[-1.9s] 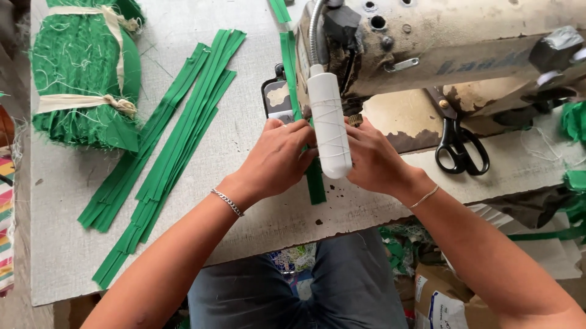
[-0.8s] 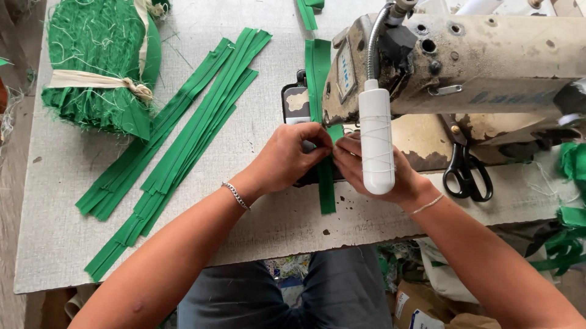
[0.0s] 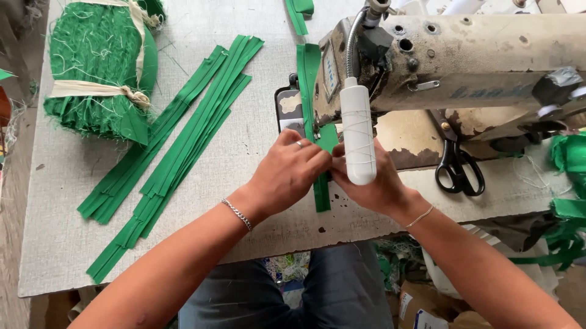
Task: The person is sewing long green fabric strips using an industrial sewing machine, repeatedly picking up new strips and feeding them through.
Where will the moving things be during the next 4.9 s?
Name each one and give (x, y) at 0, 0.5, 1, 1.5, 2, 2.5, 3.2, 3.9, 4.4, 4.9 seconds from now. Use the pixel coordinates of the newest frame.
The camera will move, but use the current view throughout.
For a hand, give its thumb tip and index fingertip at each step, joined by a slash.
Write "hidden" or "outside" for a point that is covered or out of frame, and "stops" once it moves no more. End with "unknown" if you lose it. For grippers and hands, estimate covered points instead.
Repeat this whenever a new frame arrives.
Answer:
green zipper with fabric strip attached: (311, 123) (310, 127) (311, 127) (310, 125) (310, 117) (308, 107) (308, 101) (306, 104) (308, 98) (310, 92)
left hand: (327, 159)/(323, 163) (308, 171)/(313, 173) (306, 189)/(314, 180) (308, 192)/(316, 180) (317, 192)/(317, 172) (313, 188)/(316, 159) (320, 188)/(318, 161) (319, 195)/(317, 162) (320, 189)/(316, 156) (316, 186)/(316, 152)
right hand: (328, 163)/(328, 163) (326, 168)/(323, 168) (333, 184)/(328, 174) (339, 183)/(322, 167) (337, 180)/(328, 170) (337, 174)/(332, 168) (341, 171)/(325, 152) (336, 189)/(322, 152) (342, 171)/(343, 162) (497, 153)/(532, 136)

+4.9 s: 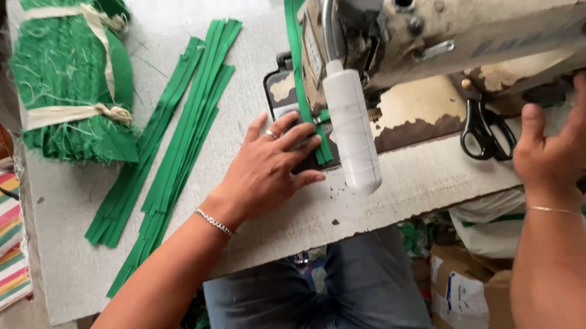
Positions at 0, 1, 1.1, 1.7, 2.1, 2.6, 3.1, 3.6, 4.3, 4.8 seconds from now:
green zipper with fabric strip attached: (299, 73) (297, 69) (296, 67) (293, 65) (291, 67) (290, 66) (288, 69) (288, 67) (299, 68) (339, 113)
left hand: (322, 177)/(317, 139) (321, 176)/(313, 137) (320, 174)/(312, 136) (319, 180)/(311, 138) (318, 183)/(311, 140) (318, 189)/(312, 142) (316, 185)/(310, 138) (316, 181)/(305, 140) (322, 196)/(313, 153) (309, 162)/(299, 128)
right hand: (531, 106)/(577, 80) (538, 116)/(565, 84) (540, 115)/(565, 86) (541, 114)/(537, 108) (541, 113)/(539, 106) (535, 115)/(554, 92) (525, 123)/(577, 78) (555, 121)/(565, 105) (359, 102)/(356, 94) (330, 151)/(328, 131)

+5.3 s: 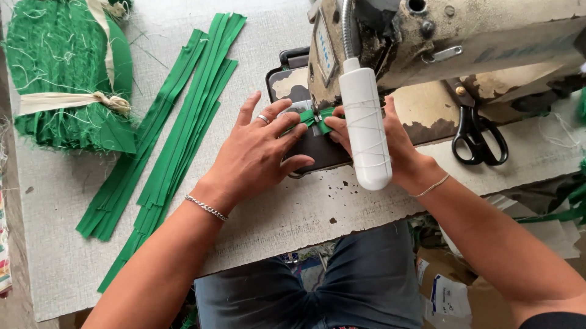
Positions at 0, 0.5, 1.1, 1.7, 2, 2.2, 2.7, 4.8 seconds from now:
green zipper with fabric strip attached: (335, 112) (334, 115) (319, 114) (302, 114) (307, 114) (306, 110) (305, 102) (301, 94)
left hand: (313, 162)/(304, 128) (317, 163)/(317, 133) (319, 166)/(318, 133) (324, 169)/(319, 141) (322, 166)/(320, 137) (319, 163)/(318, 135) (316, 162)/(310, 127) (306, 162)/(305, 142)
right hand: (332, 133)/(329, 115) (335, 138)/(321, 120) (334, 144)/(331, 130) (341, 151)/(342, 143) (342, 151)/(343, 144) (342, 149)/(340, 138) (341, 160)/(326, 148) (331, 134)/(326, 99)

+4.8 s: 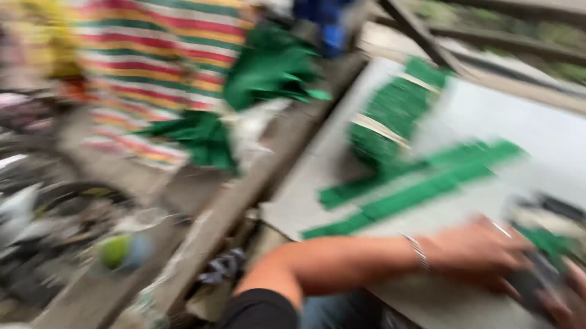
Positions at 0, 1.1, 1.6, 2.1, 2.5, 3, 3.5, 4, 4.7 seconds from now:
green zipper with fabric strip attached: (545, 240) (567, 219) (576, 221) stops
wide green fabric strip: hidden hidden hidden hidden hidden (405, 148) (395, 175) outside (584, 324)
left hand: (516, 294)/(525, 278) (516, 267)/(506, 255) (434, 123)/(435, 125) (325, 171)/(327, 172) (418, 132)/(409, 96) (420, 127)/(419, 114) (426, 131)/(422, 109) (432, 133)/(425, 107) (388, 227)/(393, 211)
right hand: (544, 294)/(563, 262) (535, 307)/(572, 271) (572, 304)/outside (571, 306)/outside (463, 274)/(465, 285) (391, 162)/(401, 165) (386, 200)/(391, 204) outside outside

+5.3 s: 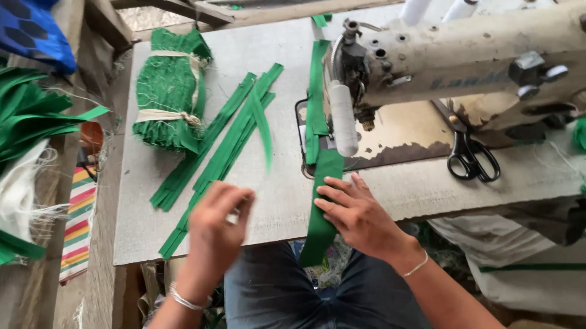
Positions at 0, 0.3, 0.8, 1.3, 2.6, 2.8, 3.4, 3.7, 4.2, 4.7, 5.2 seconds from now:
wide green fabric strip: (325, 201) (326, 200) (335, 191) (351, 192) (403, 157) (403, 157) (391, 191) (422, 229) (431, 262) (422, 240) (408, 258)
narrow green zipper: (262, 126) (283, 151) (304, 89) (295, 81) (339, 193) (337, 171) (342, 176) stops
left hand: (252, 196)/(254, 197) (297, 210)/(294, 216) (314, 130)/(317, 123) (292, 118)/(286, 120) (327, 168)/(326, 154) (329, 166)/(328, 149) (383, 231)/(423, 204) (383, 239)/(399, 225) (458, 286)/(439, 248) (426, 257)/(423, 258) (419, 254)/(418, 252)
right hand: (325, 209)/(315, 199) (327, 215)/(317, 197) (338, 217)/(325, 202) (353, 205)/(339, 191) (331, 204)/(331, 177) (347, 198)/(345, 182) (405, 222)/(407, 210) (462, 236)/(467, 208) (438, 244)/(444, 225) (430, 248)/(420, 227) (434, 255)/(427, 243)

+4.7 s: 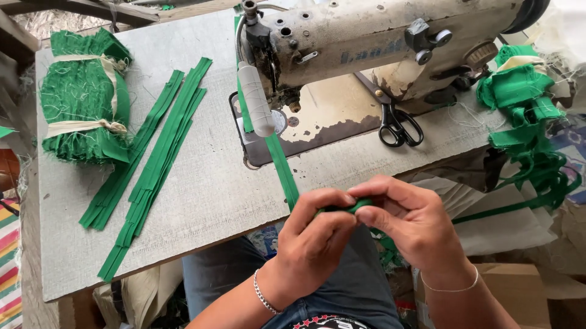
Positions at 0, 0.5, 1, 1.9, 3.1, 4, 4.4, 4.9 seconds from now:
wide green fabric strip: (348, 207) (337, 226) (334, 235) (325, 208) (307, 276) (307, 202) (313, 204) (320, 205)
left hand: (352, 221)/(351, 223) (352, 221)/(348, 219) (337, 234)/(330, 237) (325, 218)/(317, 225) (317, 237)/(312, 244) (225, 192)/(235, 192) (218, 192)/(230, 196) (220, 198)/(230, 202)
right hand: (361, 213)/(352, 197) (362, 219)/(355, 209) (357, 237)/(352, 230) (369, 213)/(337, 231) (310, 249)/(322, 251) (378, 196)/(373, 188) (390, 204)/(398, 199) (409, 204)/(404, 200)

